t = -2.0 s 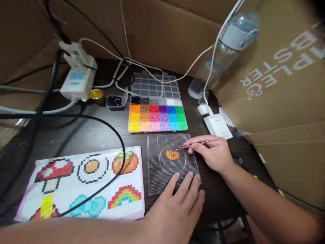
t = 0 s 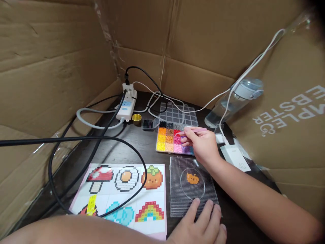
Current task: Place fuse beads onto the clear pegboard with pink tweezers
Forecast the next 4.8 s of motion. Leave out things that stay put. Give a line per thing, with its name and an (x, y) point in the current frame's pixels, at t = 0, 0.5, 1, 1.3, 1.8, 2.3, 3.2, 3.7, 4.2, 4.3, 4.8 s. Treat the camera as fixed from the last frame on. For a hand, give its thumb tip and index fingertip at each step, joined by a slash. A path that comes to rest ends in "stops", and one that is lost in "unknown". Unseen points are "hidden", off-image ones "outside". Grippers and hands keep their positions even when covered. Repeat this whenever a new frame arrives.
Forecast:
pink tweezers: (187, 132) (220, 169) (220, 172) (218, 173) (219, 168) (192, 132) (221, 172) (220, 173) (219, 172) (219, 170) (187, 132)
left hand: (220, 242)/(227, 225) outside/(227, 226) outside/(228, 226) outside/(227, 225) outside/(228, 226) (221, 243)/(226, 224) outside/(227, 226) outside/(227, 225) outside/(226, 226) outside/(226, 226) outside/(225, 225)
right hand: (182, 127)/(181, 132) (215, 169)/(210, 170) (213, 170)/(211, 177) (212, 171)/(210, 175) (218, 165)/(213, 167) (183, 130)/(181, 135) (215, 171)/(211, 175) (212, 171)/(209, 177) (214, 170)/(209, 174) (215, 167)/(210, 172) (179, 129)/(178, 134)

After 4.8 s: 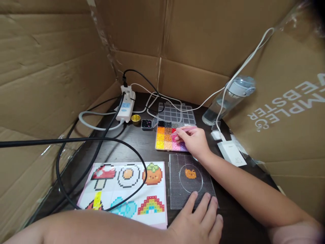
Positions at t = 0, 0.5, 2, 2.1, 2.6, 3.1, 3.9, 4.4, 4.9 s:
pink tweezers: (184, 131) (214, 162) (216, 171) (215, 171) (215, 173) (222, 157) (194, 133) (221, 169) (217, 171)
left hand: (219, 234)/(221, 216) outside/(223, 217) outside/(225, 221) outside/(225, 221) outside/(224, 219) (221, 236)/(223, 217) (219, 236)/(221, 216) outside/(223, 216) (220, 243)/(224, 216)
right hand: (176, 128)/(175, 133) (206, 158)/(202, 166) (205, 166)/(210, 166) (205, 167)/(210, 166) (204, 168)/(207, 168) (210, 149)/(218, 152) (184, 129)/(187, 128) (212, 167)/(210, 165) (211, 172)/(208, 173)

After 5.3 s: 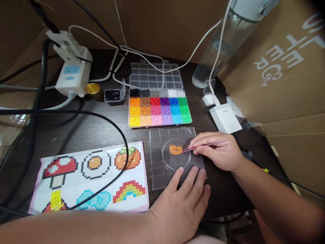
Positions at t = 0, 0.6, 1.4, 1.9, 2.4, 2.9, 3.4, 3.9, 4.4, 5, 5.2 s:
pink tweezers: (202, 146) (203, 141) (160, 98) (185, 108) (204, 146) (201, 145) (201, 145) (199, 133) (166, 97) (204, 142) (202, 142)
left hand: (204, 212)/(210, 187) (206, 215)/(209, 188) (203, 202)/(208, 186) (205, 206)/(208, 186) (203, 215)/(208, 187) (204, 216)/(208, 187) (203, 215)/(208, 186) (205, 206)/(208, 187) (203, 202)/(207, 186) (205, 218)/(208, 187) (205, 215)/(208, 186)
right hand: (194, 148)/(190, 150) (200, 142)/(195, 146) (146, 101)/(149, 106) (178, 103)/(176, 110) (197, 146)/(193, 149) (193, 146)/(189, 147) (193, 145)/(188, 147) (193, 131)/(188, 136) (151, 97)/(152, 100) (197, 144)/(193, 147) (194, 143)/(191, 148)

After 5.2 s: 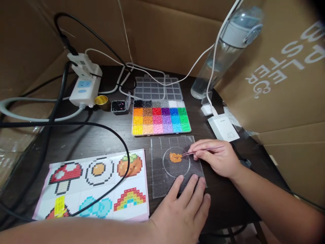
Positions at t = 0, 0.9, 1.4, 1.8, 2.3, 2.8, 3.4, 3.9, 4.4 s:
pink tweezers: (202, 150) (199, 146) (165, 108) (195, 137) (201, 152) (200, 152) (175, 111) (185, 116) (199, 149)
left hand: (206, 227)/(210, 196) (207, 217)/(209, 197) (203, 213)/(209, 196) (207, 224)/(209, 196) (208, 226)/(209, 197) (206, 224)/(210, 197) (205, 214)/(209, 195) (206, 217)/(208, 196) (206, 228)/(209, 197)
right hand: (194, 151)/(191, 156) (195, 144)/(191, 149) (152, 108)/(154, 112) (187, 136)/(183, 139) (194, 151)/(190, 154) (193, 151)/(189, 155) (167, 107)/(164, 112) (175, 117)/(171, 119) (191, 150)/(187, 154)

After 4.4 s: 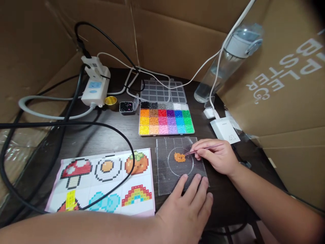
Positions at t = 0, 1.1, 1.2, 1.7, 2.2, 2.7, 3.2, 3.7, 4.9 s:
pink tweezers: (203, 149) (193, 123) (184, 110) (181, 108) (204, 151) (205, 151) (204, 150) (177, 112) (204, 155)
left hand: (209, 225)/(212, 196) (203, 206)/(212, 193) (202, 204)/(211, 192) (205, 208)/(210, 193) (208, 231)/(211, 194) (207, 225)/(212, 195) (207, 226)/(212, 195) (209, 216)/(210, 195) (207, 226)/(212, 195)
right hand: (196, 150)/(192, 154) (187, 121)/(182, 125) (176, 109)/(172, 115) (172, 104)/(169, 111) (195, 153)/(190, 156) (196, 151)/(191, 154) (198, 150)/(192, 153) (165, 109)/(163, 115) (196, 155)/(191, 158)

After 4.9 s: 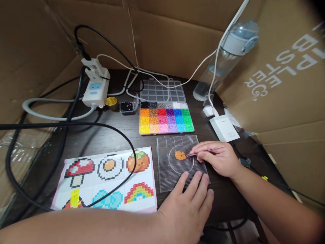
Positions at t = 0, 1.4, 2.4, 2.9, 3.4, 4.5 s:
pink tweezers: (204, 152) (183, 110) (204, 149) (203, 149) (203, 149) (201, 113)
left hand: (208, 221)/(212, 191) (208, 210)/(211, 191) (209, 218)/(213, 191) (209, 221)/(214, 192) (208, 219)/(213, 191) (204, 198)/(211, 188)
right hand: (196, 152)/(191, 155) (172, 107)/(168, 112) (196, 149)/(192, 153) (196, 151)/(191, 153) (196, 150)/(191, 153) (195, 110)/(190, 116)

